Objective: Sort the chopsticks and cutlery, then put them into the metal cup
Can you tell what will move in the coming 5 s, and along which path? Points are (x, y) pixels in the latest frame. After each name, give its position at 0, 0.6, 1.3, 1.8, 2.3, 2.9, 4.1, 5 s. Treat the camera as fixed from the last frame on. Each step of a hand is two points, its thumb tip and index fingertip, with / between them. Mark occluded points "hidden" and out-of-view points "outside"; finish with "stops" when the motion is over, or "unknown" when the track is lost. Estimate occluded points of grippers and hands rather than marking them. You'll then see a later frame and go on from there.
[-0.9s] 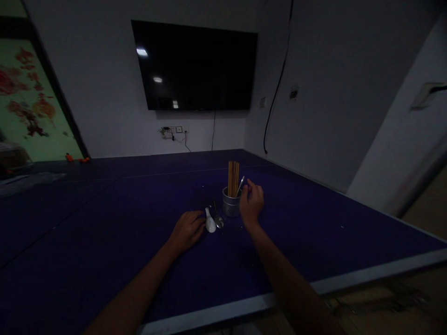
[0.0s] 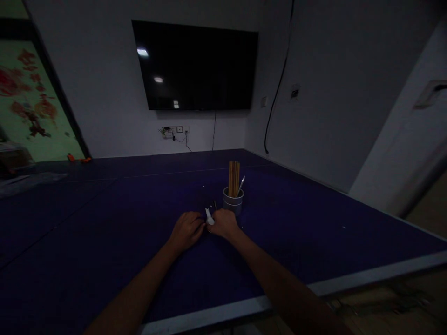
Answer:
white ceramic soup spoon: (210, 218) (203, 222) (200, 218) (205, 207) (241, 188) (236, 191) stops
left hand: (203, 225)/(204, 224) (189, 221)/(198, 212) (191, 214)/(195, 208) (194, 219)/(198, 209) (196, 219)/(200, 205) stops
right hand: (206, 225)/(215, 221) (201, 231)/(206, 225) (203, 228)/(203, 217) (213, 208)/(204, 202) (243, 188)/(240, 185) (237, 191)/(237, 194) (236, 191)/(236, 195) (241, 186)/(239, 189)

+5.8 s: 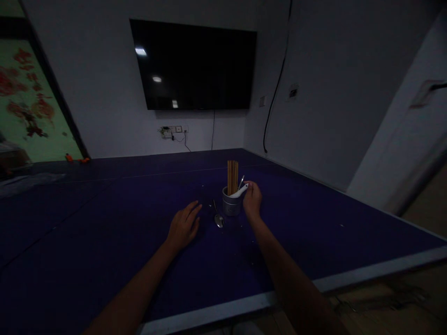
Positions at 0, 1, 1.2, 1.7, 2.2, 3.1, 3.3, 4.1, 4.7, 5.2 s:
metal spoon: (218, 219) (218, 219) (218, 219) (217, 213) (210, 203) hidden hidden (246, 183) stops
left hand: (198, 220)/(202, 205) (198, 220)/(203, 207) (198, 220)/(204, 208) (198, 221)/(203, 211) (198, 221)/(203, 212) (202, 223)/(208, 206) stops
right hand: (251, 184)/(244, 184) (248, 186)/(244, 183) (231, 190)/(230, 190) (211, 219)/(221, 216) (211, 216)/(216, 214) (208, 212)/(204, 210) (214, 203)/(209, 201) (241, 185)/(238, 193) (243, 186)/(240, 187) (243, 188)/(240, 189)

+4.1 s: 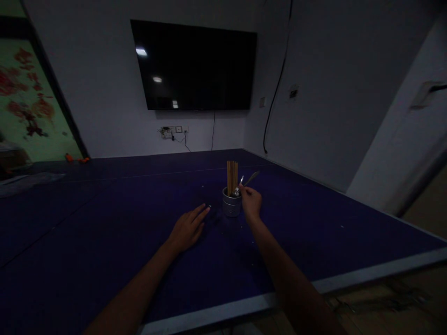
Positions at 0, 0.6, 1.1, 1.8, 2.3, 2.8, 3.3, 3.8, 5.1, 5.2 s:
metal cup: (232, 204) (232, 204) (232, 204) (235, 197) (254, 193) (252, 197) stops
bundle of wooden chopsticks: (232, 178) (232, 178) (232, 178) (236, 177) (259, 175) stops
white ceramic soup spoon: (235, 194) (235, 194) (235, 194) (238, 192) (259, 189) stops
metal spoon: (241, 181) (241, 181) (241, 181) (245, 181) (266, 182) stops
metal spoon: (246, 183) (245, 184) (245, 186) (246, 184) (267, 184) stops
left hand: (203, 225)/(209, 209) (203, 225)/(209, 209) (203, 226)/(209, 209) (203, 226)/(210, 210) (202, 223)/(199, 227) (192, 221)/(197, 220) (200, 225)/(206, 205) (193, 227)/(207, 207) stops
right hand: (240, 185)/(238, 193) (243, 187)/(240, 187) (243, 188)/(240, 190) (225, 199)/(239, 190) (243, 192)/(262, 189) (242, 190)/(277, 189) (203, 226)/(195, 226) (205, 225)/(198, 224) stops

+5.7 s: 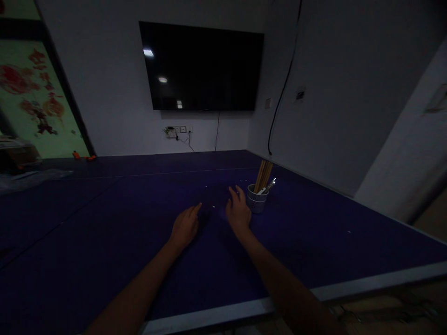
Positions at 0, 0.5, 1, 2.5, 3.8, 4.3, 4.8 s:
metal cup: (257, 200) (250, 195) (202, 214) (162, 201) (166, 204) stops
bundle of wooden chopsticks: (263, 177) (252, 175) (200, 183) (152, 181) (154, 178) stops
white ceramic soup spoon: (263, 191) (258, 188) (210, 197) (162, 193) stops
metal spoon: (271, 183) (261, 181) (209, 185) (163, 182) stops
metal spoon: (272, 185) (264, 184) (215, 189) (165, 186) stops
left hand: (195, 218)/(202, 204) (197, 220)/(202, 216) (209, 227)/(197, 200) (170, 206)/(155, 195) (166, 185)/(161, 184) stops
right hand: (231, 202)/(229, 188) (249, 198)/(247, 190) (208, 211)/(203, 207) (206, 219)/(199, 213) stops

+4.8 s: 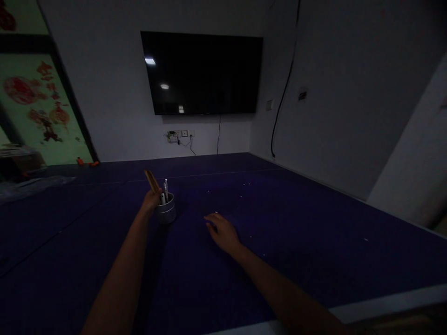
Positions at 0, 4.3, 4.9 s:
bundle of wooden chopsticks: (154, 184) (137, 212) (137, 212)
left hand: (163, 189)/(163, 193) (146, 197)/(142, 199) (162, 197)/(161, 199)

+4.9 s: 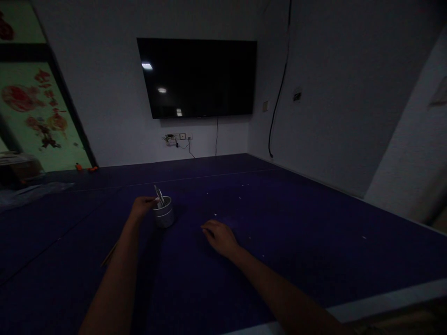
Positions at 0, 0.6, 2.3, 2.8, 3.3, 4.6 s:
white ceramic soup spoon: (158, 202) (159, 200) (139, 222) (139, 224) stops
metal spoon: (159, 194) (159, 194) (159, 194) (159, 194) (159, 194) (146, 184)
metal spoon: (161, 195) (161, 195) (161, 195) (161, 195) (161, 195) (152, 191)
left hand: (161, 201)/(160, 202) (157, 194)/(158, 195) (141, 222)/(135, 221) (138, 229)/(131, 228) unknown

